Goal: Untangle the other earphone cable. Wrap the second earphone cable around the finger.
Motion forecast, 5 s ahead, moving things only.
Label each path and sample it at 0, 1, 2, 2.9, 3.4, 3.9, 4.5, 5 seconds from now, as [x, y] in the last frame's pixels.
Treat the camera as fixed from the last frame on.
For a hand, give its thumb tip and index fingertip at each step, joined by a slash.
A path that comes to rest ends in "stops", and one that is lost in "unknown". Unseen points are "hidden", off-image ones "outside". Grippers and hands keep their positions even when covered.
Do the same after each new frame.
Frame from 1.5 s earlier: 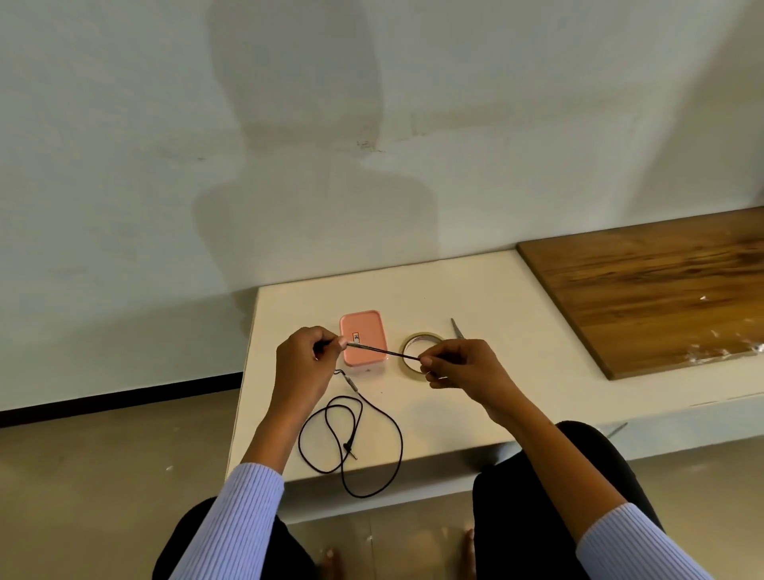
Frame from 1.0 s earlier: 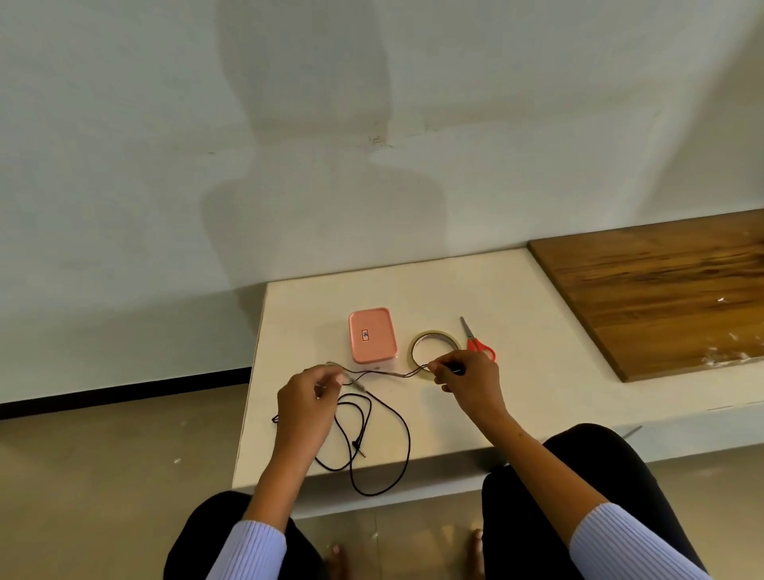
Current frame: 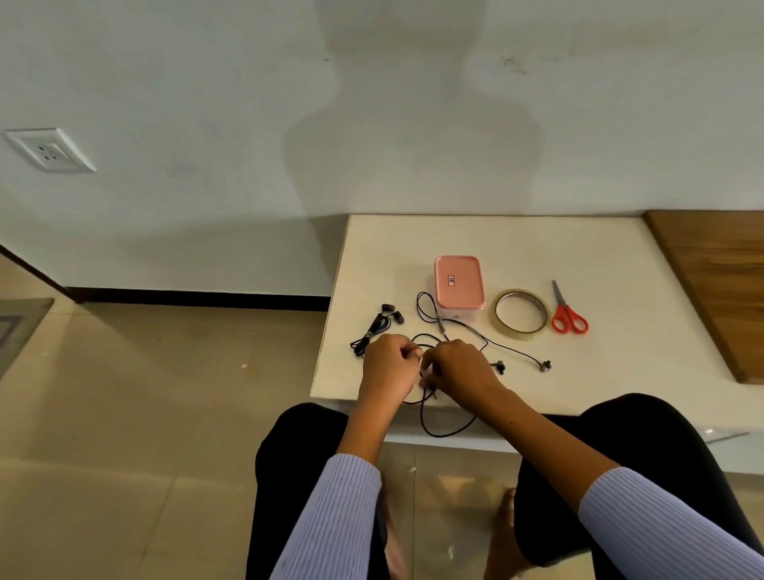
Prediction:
black wired earphones: [444, 338] [427, 349] [430, 334] [446, 335] [436, 336] [444, 324] [475, 326] [469, 327]
left hand: [415, 345]/[417, 347] [425, 300]/[441, 310] [399, 293]/[412, 286] [427, 319]/[436, 316] [421, 311]/[432, 323] [388, 308]/[405, 314] [422, 305]/[419, 298] [452, 309]/[455, 311]
right hand: [419, 379]/[422, 365] [446, 322]/[432, 308] [409, 363]/[438, 330] [441, 328]/[442, 315] [440, 314]/[445, 307] [458, 308]/[458, 303] [499, 307]/[488, 296] [498, 305]/[488, 292]

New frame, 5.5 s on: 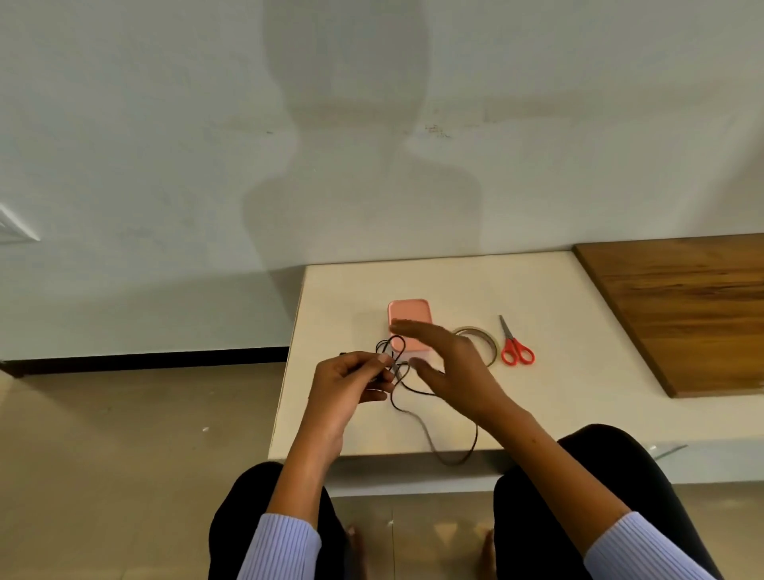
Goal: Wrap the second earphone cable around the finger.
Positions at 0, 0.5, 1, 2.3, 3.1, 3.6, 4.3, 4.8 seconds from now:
black wired earphones: [402, 377] [400, 400] [403, 375] [418, 392] [407, 380] [394, 373] [374, 361] [398, 377]
left hand: [383, 357]/[393, 363] [391, 349]/[405, 366] [378, 336]/[392, 315] [401, 398]/[382, 335] [406, 414]/[414, 340] [398, 379]/[409, 323] [385, 379]/[350, 326] [401, 416]/[413, 345]
right hand: [413, 361]/[391, 327] [397, 354]/[382, 343] [398, 326]/[380, 321] [406, 383]/[401, 380] [401, 341]/[394, 333] [391, 352]/[381, 352] [386, 373]/[380, 370] [399, 342]/[395, 337]

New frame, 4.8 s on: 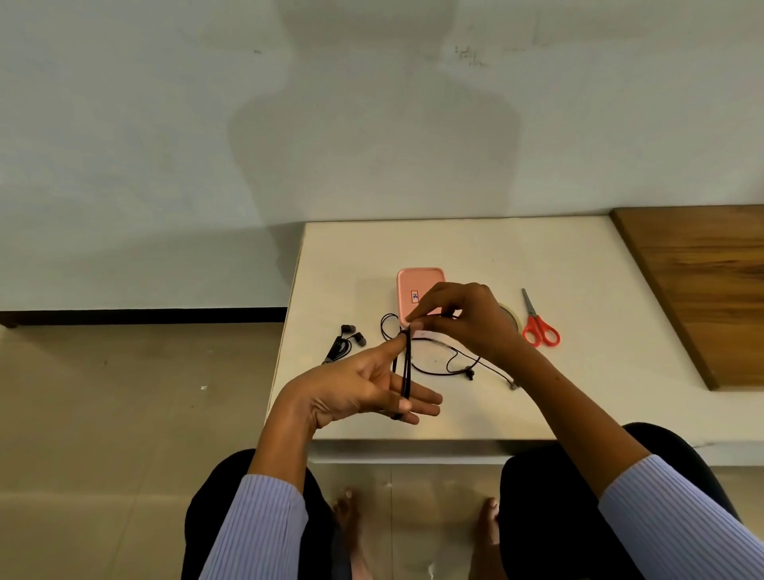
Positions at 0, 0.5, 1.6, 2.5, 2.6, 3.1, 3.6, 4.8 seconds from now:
black wired earphones: [408, 362] [406, 353] [381, 339] [397, 363] [390, 354] [363, 318] [397, 377] [366, 319]
left hand: [411, 408]/[427, 326] [413, 389]/[433, 308] [401, 360]/[359, 301] [402, 398]/[433, 327] [397, 383]/[423, 314] [379, 324]/[353, 292] [396, 412]/[400, 338] [384, 343]/[350, 281]
right hand: [411, 321]/[407, 316] [416, 311]/[405, 310] [401, 357]/[394, 353] [409, 321]/[397, 320] [404, 321]/[392, 320] [379, 354]/[379, 366] [412, 339]/[405, 332] [387, 365]/[383, 374]

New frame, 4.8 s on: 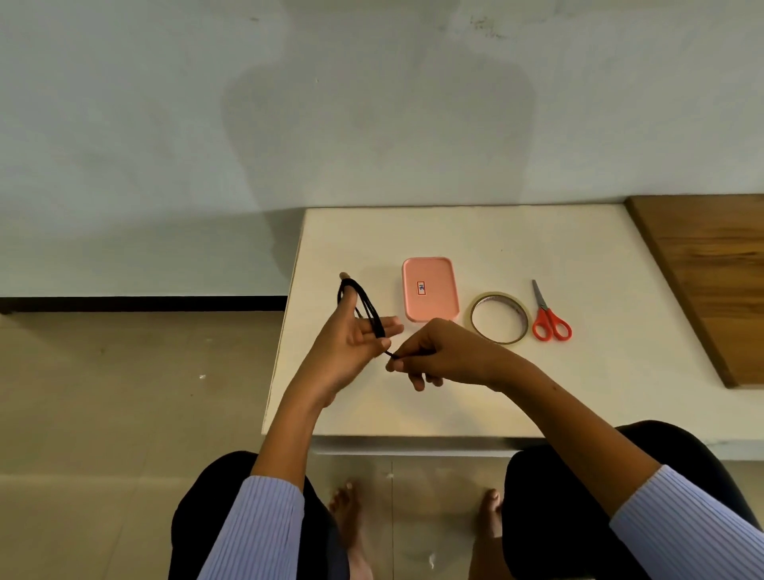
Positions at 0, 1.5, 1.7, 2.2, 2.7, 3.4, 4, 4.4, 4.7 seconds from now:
black wired earphones: [370, 312] [394, 322] [394, 320] [386, 332] [392, 315] [398, 304] [391, 306] [389, 308] [392, 313]
left hand: [389, 338]/[354, 272] [393, 337]/[390, 322] [394, 337]/[391, 322] [404, 355]/[399, 343] [404, 348]/[422, 324] [403, 306]/[422, 307] [391, 301]/[412, 297] [385, 303]/[398, 297] [391, 309]/[399, 306]
right hand: [393, 361]/[388, 369] [418, 316]/[422, 313] [415, 311]/[416, 302] [397, 341]/[391, 337] [405, 328]/[395, 324] [414, 311]/[396, 298] [406, 307]/[390, 301] [400, 307]/[401, 294] [396, 320]/[410, 303]

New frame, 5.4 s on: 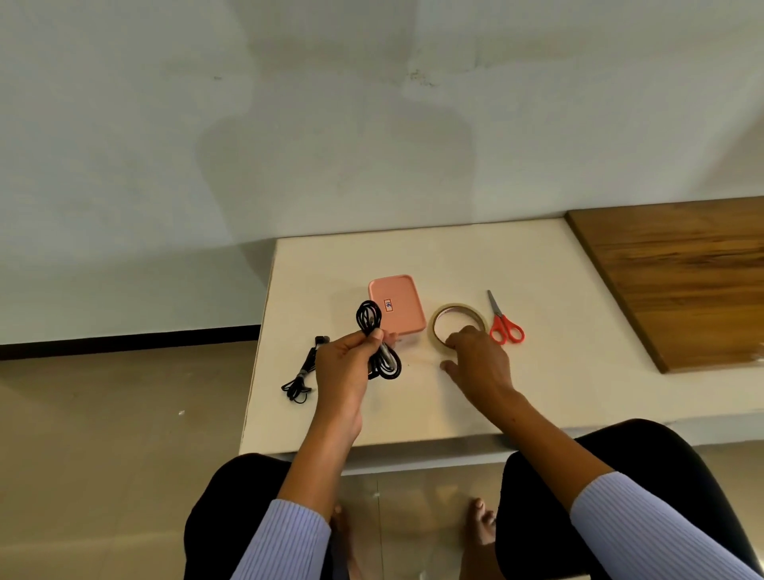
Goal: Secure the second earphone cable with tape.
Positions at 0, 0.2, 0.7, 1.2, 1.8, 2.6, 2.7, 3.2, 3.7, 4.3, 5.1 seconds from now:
black wired earphones: [377, 341] [375, 344] [374, 343] [348, 337] [348, 334] [376, 347] [376, 347] [383, 350] [377, 346] [364, 344] [357, 343]
roll of clear tape: [457, 329] [456, 337] [420, 342] [393, 343] [393, 341] [404, 354] [405, 355] [410, 358] [402, 361] [398, 363] [392, 363]
left hand: [379, 332]/[388, 333] [377, 337]/[390, 336] [383, 336]/[393, 335] [353, 328]/[364, 325] [353, 323]/[364, 322] [379, 335]/[399, 339] [381, 337]/[398, 343] [387, 341]/[403, 342] [382, 337]/[396, 337] [369, 333]/[382, 334] [365, 335]/[376, 336]
right hand: [444, 358]/[448, 344] [447, 356]/[448, 352] [421, 366]/[416, 355] [445, 357]/[440, 339] [430, 357]/[413, 364] [404, 334]/[393, 359] [405, 334]/[395, 360] [407, 336]/[401, 365] [409, 350]/[395, 373] [407, 349]/[385, 371] [406, 362]/[377, 364]

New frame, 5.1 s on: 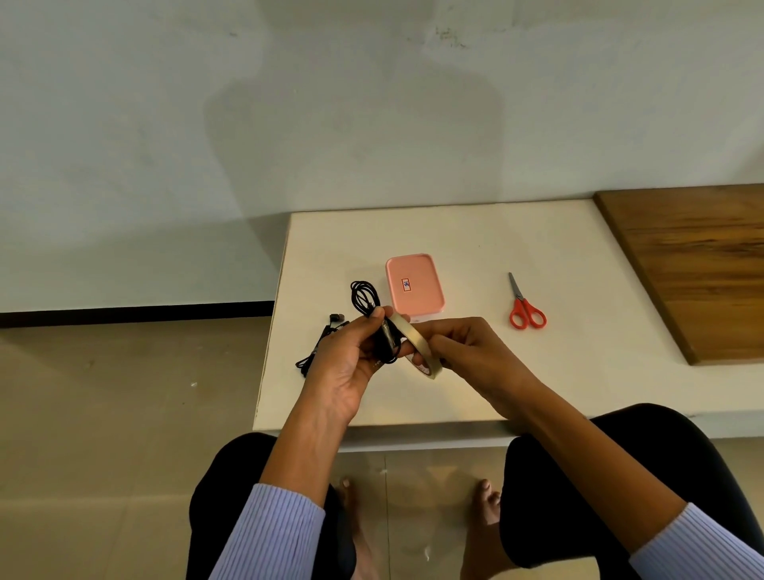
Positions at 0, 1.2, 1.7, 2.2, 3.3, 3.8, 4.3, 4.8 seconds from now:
black wired earphones: [376, 322] [393, 330] [387, 322] [373, 319] [368, 323] [374, 326] [369, 325] [353, 322]
roll of clear tape: [413, 343] [421, 343] [419, 340] [418, 342] [409, 346] [408, 354] [404, 354] [394, 345]
left hand: [385, 313]/[396, 315] [398, 319]/[408, 317] [393, 313]/[402, 310] [377, 310]/[386, 308] [373, 313]/[385, 316] [377, 317]/[387, 318] [372, 317]/[383, 318] [359, 313]/[369, 313]
right hand: [427, 343]/[397, 344] [425, 331]/[409, 345] [430, 333]/[404, 337] [413, 346]/[394, 310] [415, 339]/[406, 322] [412, 343]/[413, 334] [408, 343]/[399, 325] [405, 346]/[393, 308]

